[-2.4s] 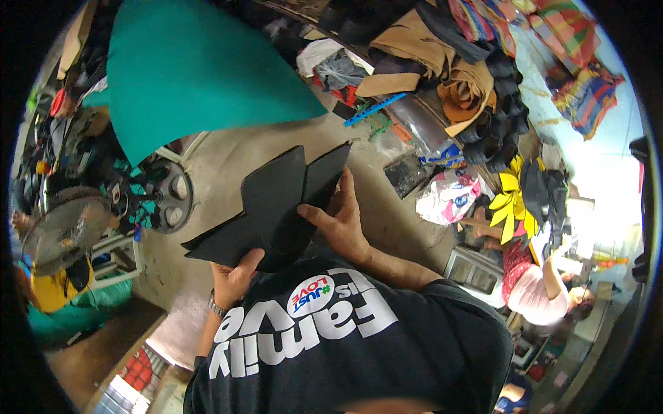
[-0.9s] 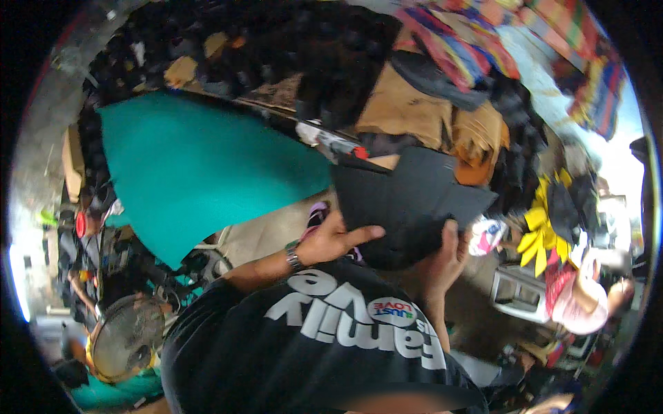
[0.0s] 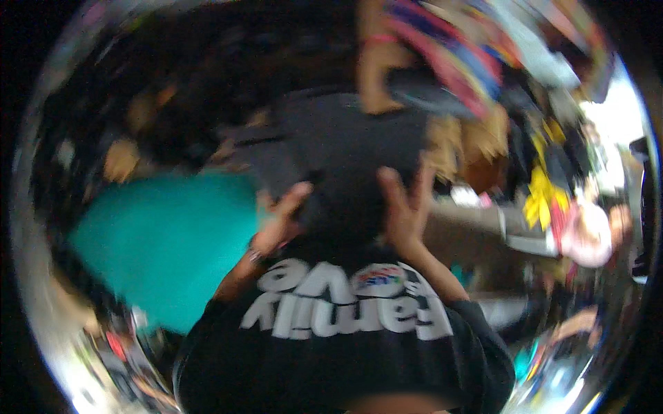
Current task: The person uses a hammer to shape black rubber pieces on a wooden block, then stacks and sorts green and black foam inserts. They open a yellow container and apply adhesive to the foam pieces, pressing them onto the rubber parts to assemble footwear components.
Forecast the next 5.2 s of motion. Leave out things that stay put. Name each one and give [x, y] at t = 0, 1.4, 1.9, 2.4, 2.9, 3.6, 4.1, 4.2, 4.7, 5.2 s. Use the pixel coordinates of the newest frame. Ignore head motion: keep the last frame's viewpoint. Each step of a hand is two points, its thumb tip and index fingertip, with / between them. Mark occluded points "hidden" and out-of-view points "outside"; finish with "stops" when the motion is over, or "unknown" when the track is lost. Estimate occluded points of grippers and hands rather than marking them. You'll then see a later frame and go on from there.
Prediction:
stack of black shoe uppers: [337, 160] [521, 314] [518, 349] [493, 374] [474, 392] [488, 376] [495, 367] [497, 367] [488, 375] [494, 370]
left hand: [304, 187]/[297, 186] [509, 307]/[513, 295] [514, 336]/[516, 334] [493, 363]/[492, 363] [470, 390]/[471, 387] [482, 376]/[483, 371] [487, 370]/[488, 363] [489, 370]/[490, 364] [482, 378]/[483, 370] [484, 374]/[487, 365]
right hand: [386, 173]/[404, 151] [520, 339]/[522, 339] [508, 369]/[506, 377] [482, 391]/[478, 398] [461, 405]/[457, 410] [471, 396]/[474, 392] [440, 377]/[449, 382] [439, 377]/[450, 382] [438, 376]/[450, 381] [444, 371]/[450, 374]

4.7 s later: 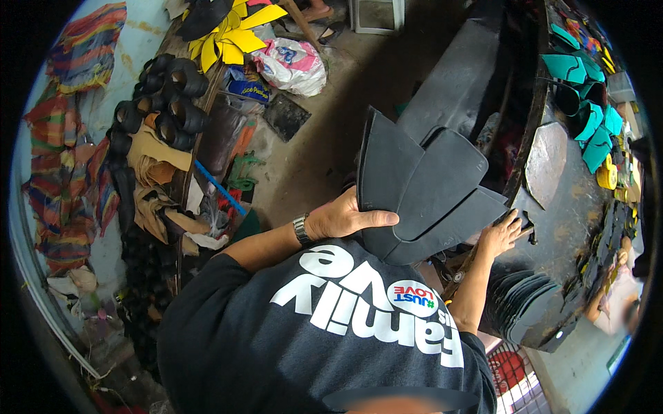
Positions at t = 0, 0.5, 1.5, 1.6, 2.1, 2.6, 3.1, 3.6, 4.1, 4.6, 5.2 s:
stack of black shoe uppers: [430, 194] [410, 179] [233, 69] [230, 66] [263, 16] outside outside outside [365, 54] [376, 58] [387, 29]
teal and black shoe upper: [423, 100] [423, 100] [423, 100] [423, 100] [423, 100] [423, 100] [423, 100] [423, 100] [423, 100] [425, 103] [414, 70]
left hand: [395, 221]/[403, 199] [376, 218]/[387, 191] [213, 98]/[226, 88] [211, 95]/[223, 85] [232, 27]/[243, 22] outside outside outside [353, 38]/[355, 37] [364, 49]/[366, 48] [367, 15]/[371, 10]
right hand: [493, 222]/[517, 211] [487, 211]/[506, 203] [269, 122]/[287, 93] [258, 105]/[285, 67] [285, 26]/outside outside outside [372, 82]/[377, 84] [391, 107]/[395, 106] [408, 111]/[411, 108] [389, 75]/[393, 76]

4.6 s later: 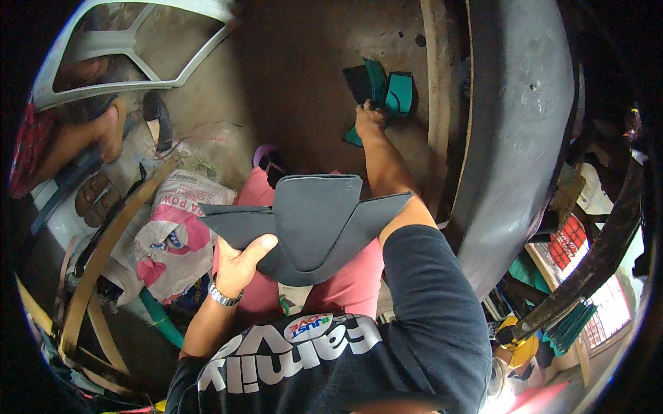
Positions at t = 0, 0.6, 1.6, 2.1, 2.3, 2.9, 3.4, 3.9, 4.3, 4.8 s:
stack of black shoe uppers: [309, 228] [322, 310] hidden hidden hidden hidden [604, 347] [572, 365] [585, 348] [597, 331]
teal and black shoe upper: [378, 91] [367, 119] hidden hidden hidden hidden hidden hidden hidden hidden
left hand: [269, 238]/[264, 219] [234, 340]/[196, 294] unknown
right hand: [362, 120]/[359, 107] [330, 166]/[331, 151] unknown

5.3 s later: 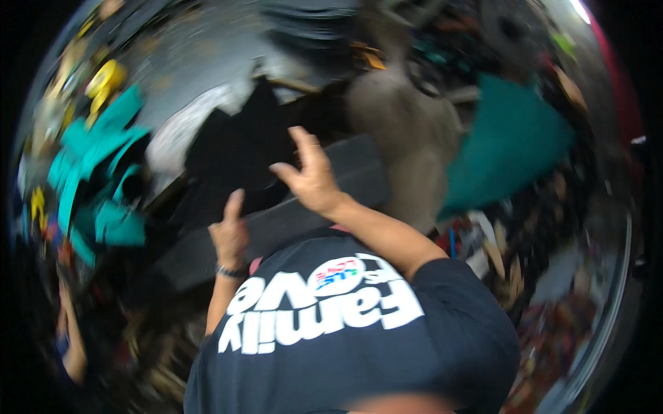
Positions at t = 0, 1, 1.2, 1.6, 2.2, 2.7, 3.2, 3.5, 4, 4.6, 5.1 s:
stack of black shoe uppers: [236, 157] [459, 185] [477, 192] [506, 211] [458, 180] [382, 174] [340, 179] [332, 185] [322, 187] [352, 192] [378, 195]
left hand: [238, 202]/[233, 184] [437, 215]/[436, 198] [459, 218]/[454, 201] [492, 236]/[493, 217] [448, 219]/[445, 196] [377, 212]/[373, 199] [349, 219]/[345, 212] [338, 221]/[335, 216] [323, 219]/[313, 201] [350, 228]/[335, 209] [388, 230]/[376, 214]
right hand: [280, 167]/[294, 130] [468, 210]/[475, 204] [488, 219]/[491, 215] [513, 228]/[515, 222] [483, 192]/[483, 183] [422, 188]/[427, 174] [387, 194]/[394, 174] [378, 197]/[384, 177] [370, 202]/[374, 176] [398, 202]/[397, 175] [419, 190]/[413, 170]

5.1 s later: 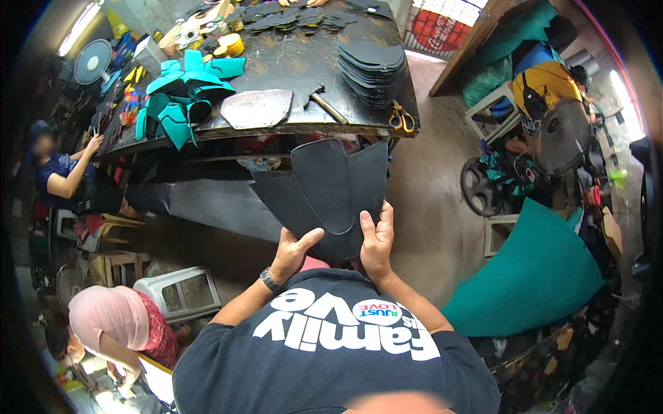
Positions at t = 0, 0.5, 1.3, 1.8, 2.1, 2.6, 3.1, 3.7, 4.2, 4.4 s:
stack of black shoe uppers: [326, 195] [318, 140] [276, 127] [397, 179] [472, 223] [480, 193] [489, 109] [463, 55] [478, 42] [479, 30]
wooden door: [471, 47] [471, 47] [471, 47] [471, 47] [471, 47] [471, 47] [471, 47] [471, 47] [494, 7] [490, 6]
left hand: [319, 229]/[320, 213] [299, 176]/[304, 164] [262, 144]/[263, 137] [371, 182]/[371, 175] [453, 222]/[449, 214] [468, 193]/[463, 187] [476, 109]/[470, 106] [459, 55]/[452, 53] [464, 34]/[463, 33] [468, 23]/[467, 21]
right hand: [363, 212]/[368, 196] [354, 153]/[361, 138] [309, 169]/[325, 150] [389, 241]/[387, 240] [434, 281]/[430, 283] [484, 234]/[473, 228] [497, 128]/[490, 121] [499, 54]/[491, 53] [472, 31]/[485, 27] [470, 33]/[481, 27]

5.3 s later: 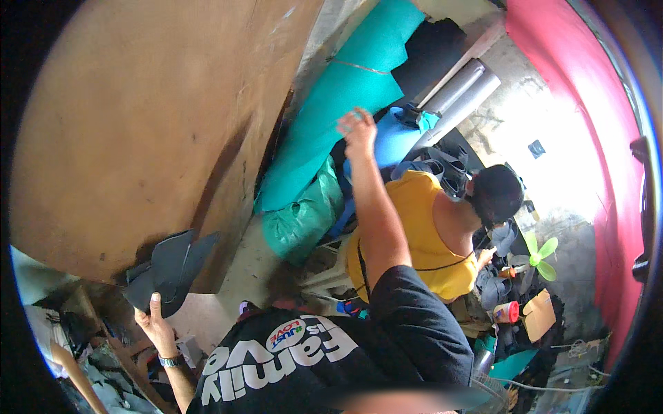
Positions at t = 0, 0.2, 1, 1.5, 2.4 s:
stack of black shoe uppers: [171, 271] [144, 265] [110, 278] [105, 264] [107, 256]
left hand: [152, 298]/[143, 290] [135, 296]/[122, 281] [110, 314]/[96, 291] [102, 298]/[92, 274] [104, 290]/[97, 268]
right hand: [351, 115]/[354, 107] [381, 91]/[388, 87] [420, 80]/[444, 88] [421, 82]/[437, 86] [423, 85]/[428, 87]

